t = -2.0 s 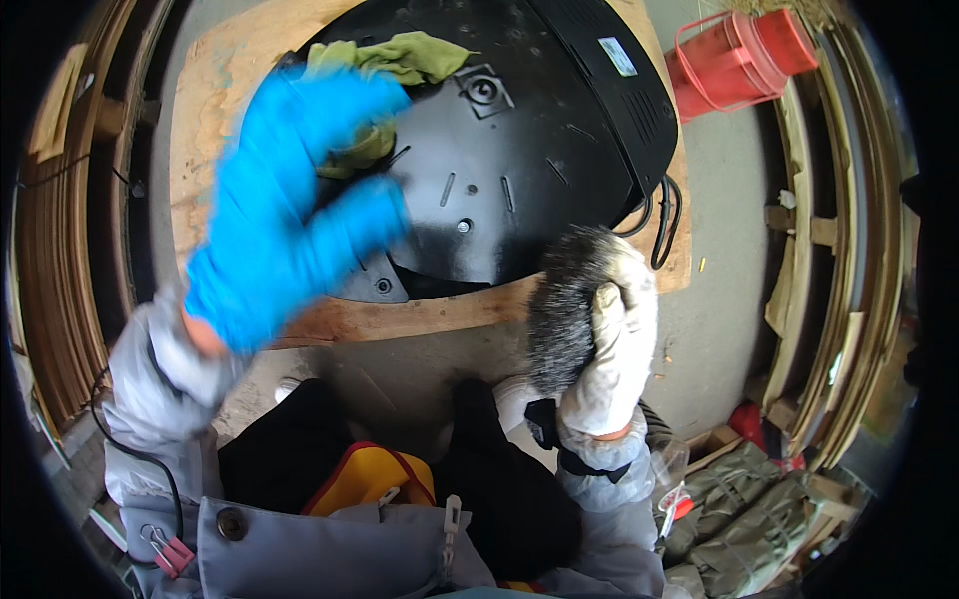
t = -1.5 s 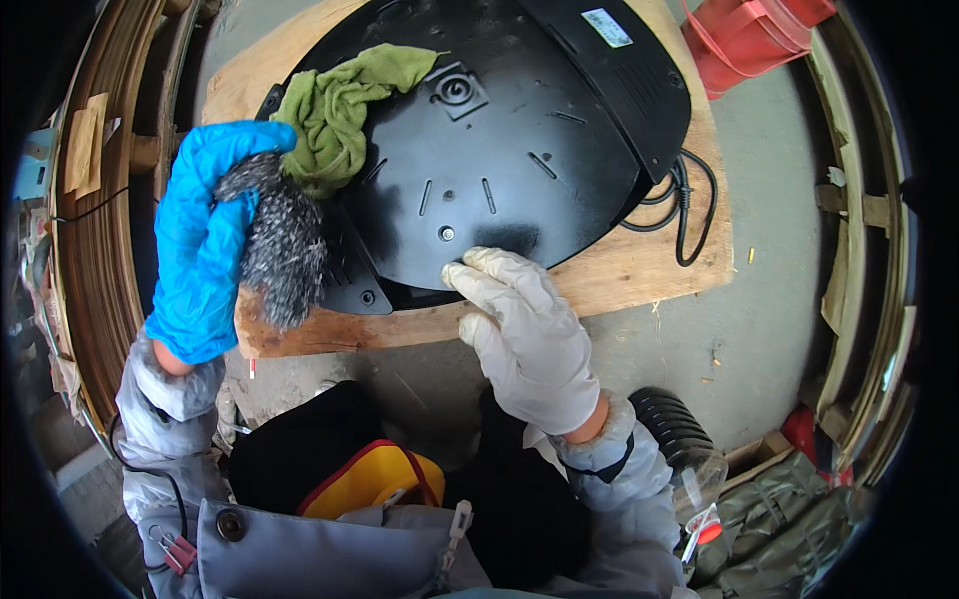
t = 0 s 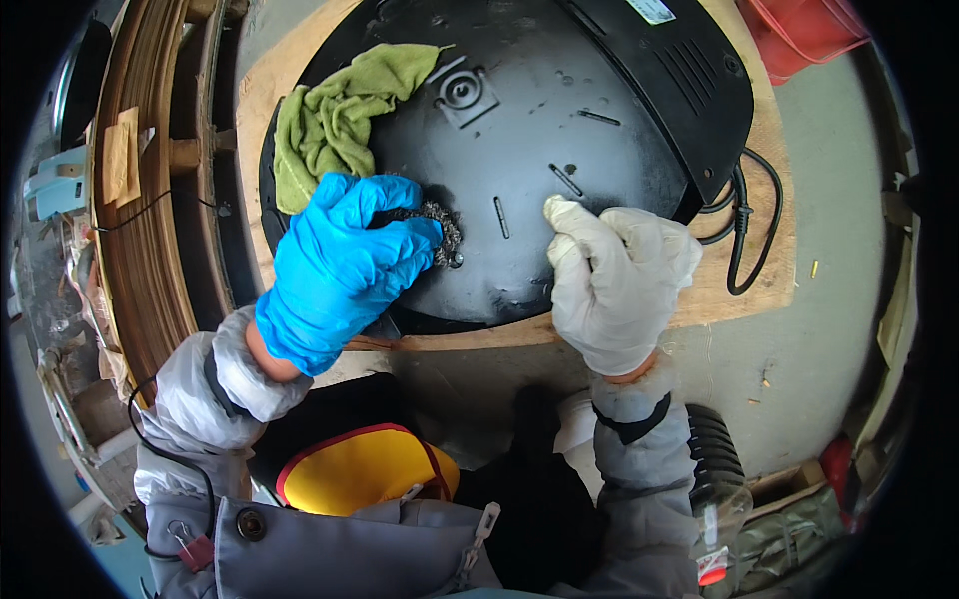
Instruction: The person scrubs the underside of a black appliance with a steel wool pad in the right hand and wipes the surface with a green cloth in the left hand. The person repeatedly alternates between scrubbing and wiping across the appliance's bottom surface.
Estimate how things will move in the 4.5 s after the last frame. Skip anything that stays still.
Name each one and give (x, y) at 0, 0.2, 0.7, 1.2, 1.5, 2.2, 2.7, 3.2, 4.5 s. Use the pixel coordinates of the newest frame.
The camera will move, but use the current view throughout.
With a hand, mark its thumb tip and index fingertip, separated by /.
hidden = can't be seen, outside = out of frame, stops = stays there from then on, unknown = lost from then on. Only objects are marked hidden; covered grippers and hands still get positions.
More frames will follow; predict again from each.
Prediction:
steel wool pad: (427, 235) (473, 189) (441, 248) (454, 232) (440, 248) (488, 55) (528, 41) hidden (584, 228)
green cloth: (336, 114) (336, 114) (336, 114) (336, 114) (336, 114) (336, 114) (336, 114) (336, 114) (368, 127)
left hand: (417, 249)/(436, 227) (452, 206)/(471, 178) (430, 246)/(456, 227) (429, 229)/(452, 207) (412, 247)/(432, 236) (467, 61)/(465, 51) (522, 47)/(519, 40) (606, 106)/(610, 88) (379, 157)/(373, 77)
right hand: (559, 239)/(554, 203) (549, 241)/(548, 208) (546, 248)/(541, 215) (547, 248)/(544, 210) (545, 247)/(543, 207) (576, 263)/(557, 245) (576, 268)/(564, 257) (596, 303)/(579, 306) (574, 268)/(576, 227)

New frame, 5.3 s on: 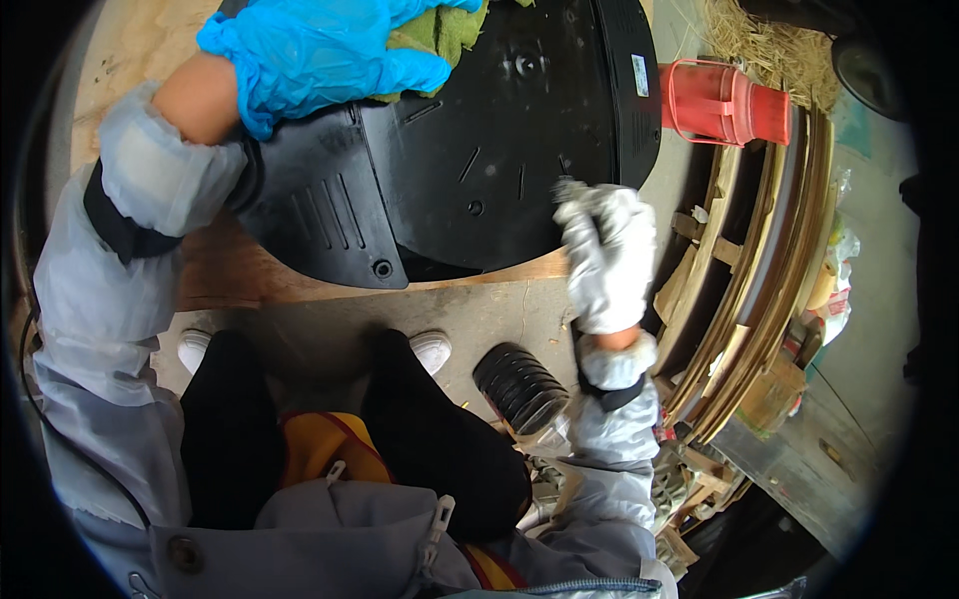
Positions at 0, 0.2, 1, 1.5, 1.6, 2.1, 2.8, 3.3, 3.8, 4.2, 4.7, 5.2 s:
steel wool pad: (566, 195) (477, 239) (485, 137) (494, 207) (495, 203) (486, 140) (487, 144) (495, 209) (488, 130) (513, 116) (526, 121) (474, 95)
left hand: (440, 72)/outside (433, 70)/outside (442, 70)/outside (437, 65)/outside (437, 70)/(460, 0) (440, 66)/outside (440, 65)/outside (447, 63)/outside (449, 61)/outside (451, 59)/outside (453, 55)/outside (441, 16)/outside
right hand: (563, 220)/(570, 218) (498, 236)/(500, 228) (509, 176)/(509, 175) (521, 199)/(507, 203) (522, 200)/(509, 204) (515, 177)/(512, 184) (514, 185)/(507, 191) (509, 196)/(502, 199) (513, 166)/(505, 174) (533, 147)/(528, 152) (521, 142)/(523, 147) (486, 112)/(477, 109)

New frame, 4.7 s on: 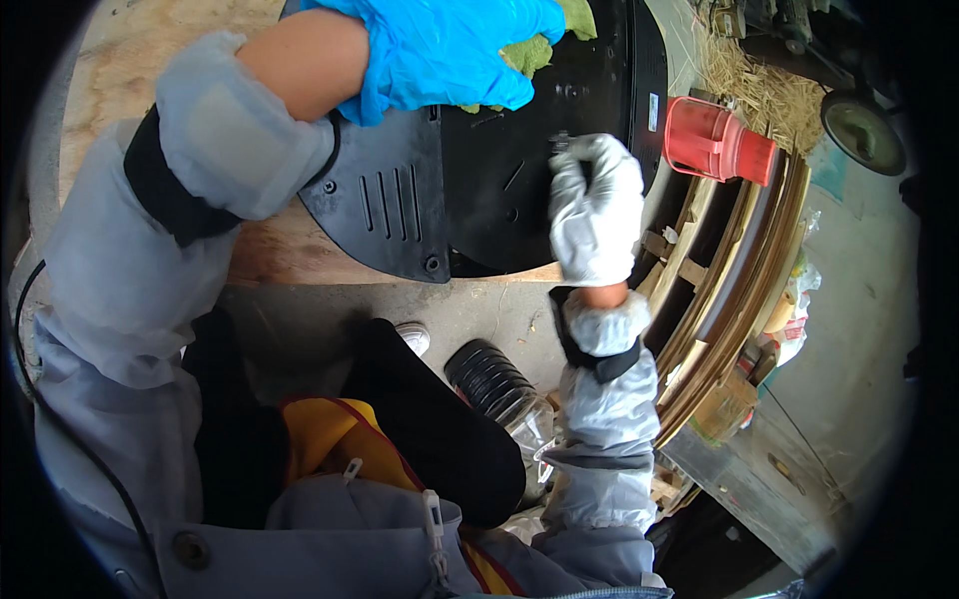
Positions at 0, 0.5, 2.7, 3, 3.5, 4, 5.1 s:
steel wool pad: (560, 144) (527, 114) (566, 266) (607, 192) (608, 162) (592, 135) (590, 185)
green cloth: (529, 54) (522, 62) (581, 0) outside (534, 26) (538, 31) (553, 43)
left hand: (532, 80)/(553, 19) (534, 43)/(534, 26) outside outside (476, 9)/(537, 1) (486, 19)/(533, 6) (522, 26)/(531, 9)
right hand: (551, 161)/(554, 167) (533, 131)/(529, 127) (577, 243)/(584, 238) (583, 217)/(606, 194) (616, 167)/(617, 165) (600, 159)/(602, 161) (598, 174)/(601, 171)

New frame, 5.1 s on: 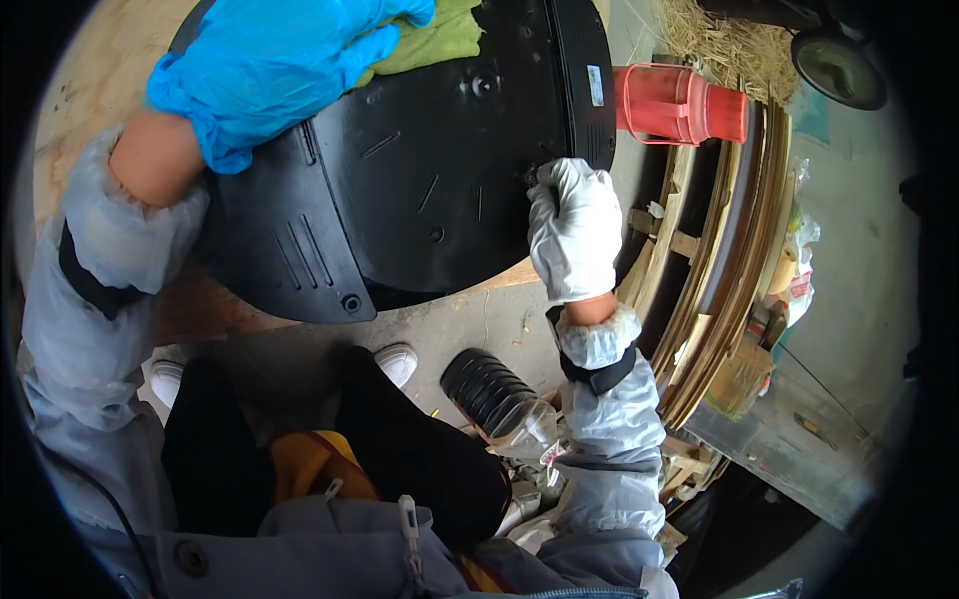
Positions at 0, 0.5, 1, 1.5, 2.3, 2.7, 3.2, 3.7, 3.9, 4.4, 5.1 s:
steel wool pad: (535, 178) (546, 136) (515, 131) (475, 206) (546, 155) (547, 147) (556, 82) (474, 131) (548, 117) (552, 166) (559, 168)
left hand: (388, 31)/(397, 10) (387, 38)/(401, 16) (392, 41)/(409, 21) (383, 48)/(415, 16) (385, 42)/(418, 11) (386, 49)/(414, 16) (375, 55)/(404, 23) (373, 48)/(409, 14) (375, 47)/(414, 13) (388, 40)/(426, 10) (377, 40)/(408, 14)
right hand: (542, 165)/(543, 161) (551, 155)/(553, 152) (538, 131)/(538, 128) (498, 197)/(499, 194) (555, 145)/(555, 140) (557, 136)/(554, 131) (556, 107)/(554, 102) (507, 130)/(509, 124) (534, 126)/(535, 120) (557, 180)/(561, 175) (564, 171)/(561, 162)

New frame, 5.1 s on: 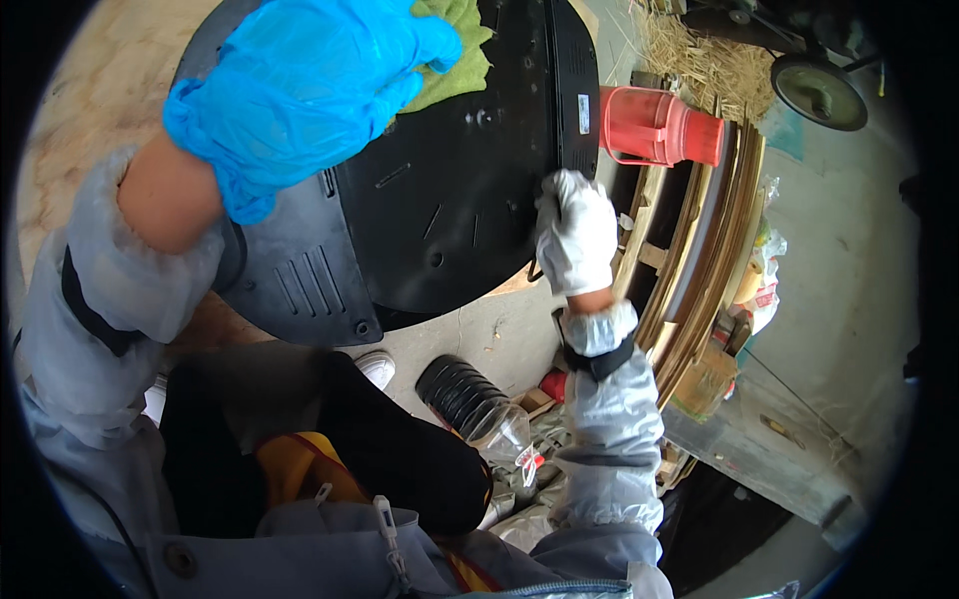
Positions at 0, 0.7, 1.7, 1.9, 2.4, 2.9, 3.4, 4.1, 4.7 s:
steel wool pad: (544, 192) (549, 96) (533, 170) (540, 118) (530, 161) (499, 299) (499, 302) (506, 316) (476, 272)
green cloth: (456, 67) (454, 75) (450, 62) (451, 71) (452, 69) (519, 194) outside (417, 372) (415, 48)
left hand: (392, 66)/(425, 43) (402, 83)/(438, 52) (414, 77)/(446, 43) (427, 71)/(466, 37) (389, 77)/(424, 55) (484, 214)/(538, 181) outside (422, 358)/(424, 348) (352, 64)/(429, 44)
right hand: (548, 194)/(547, 186) (553, 114)/(550, 111) (545, 164)/(536, 154) (549, 140)/(546, 137) (533, 170)/(530, 169) (504, 273)/(513, 265) (492, 286)/(508, 277) (526, 288)/(532, 280) (475, 269)/(492, 258)

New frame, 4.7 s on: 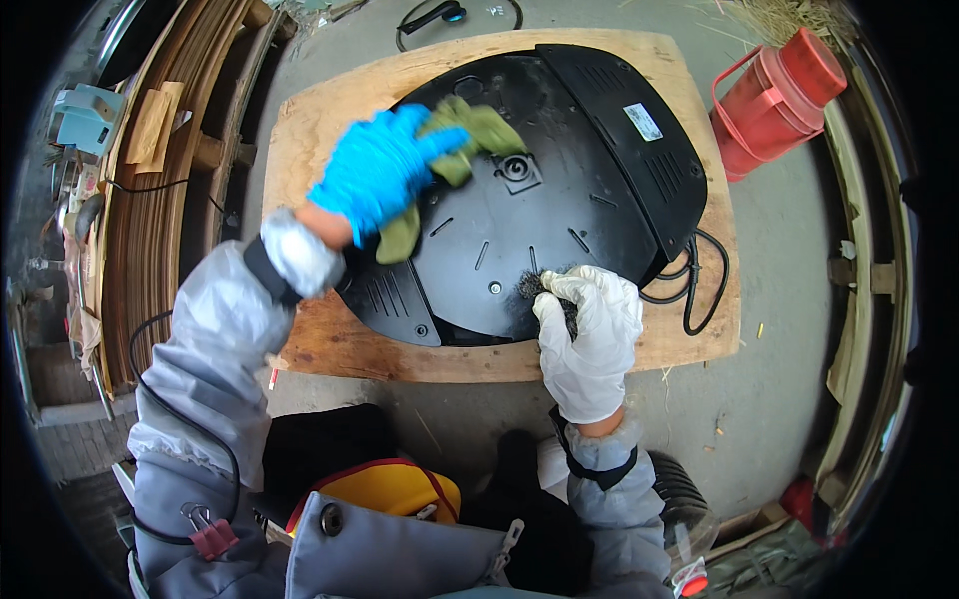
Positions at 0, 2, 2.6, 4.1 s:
green cloth: (453, 147) (402, 167) (399, 167) (390, 119)
left hand: (418, 172)/(458, 140) (428, 146)/(417, 131) (435, 151)/(425, 131) (417, 215)/(469, 210)
right hand: (548, 299)/(554, 283) (553, 287)/(555, 268) (552, 286)/(554, 269) (561, 279)/(565, 264)

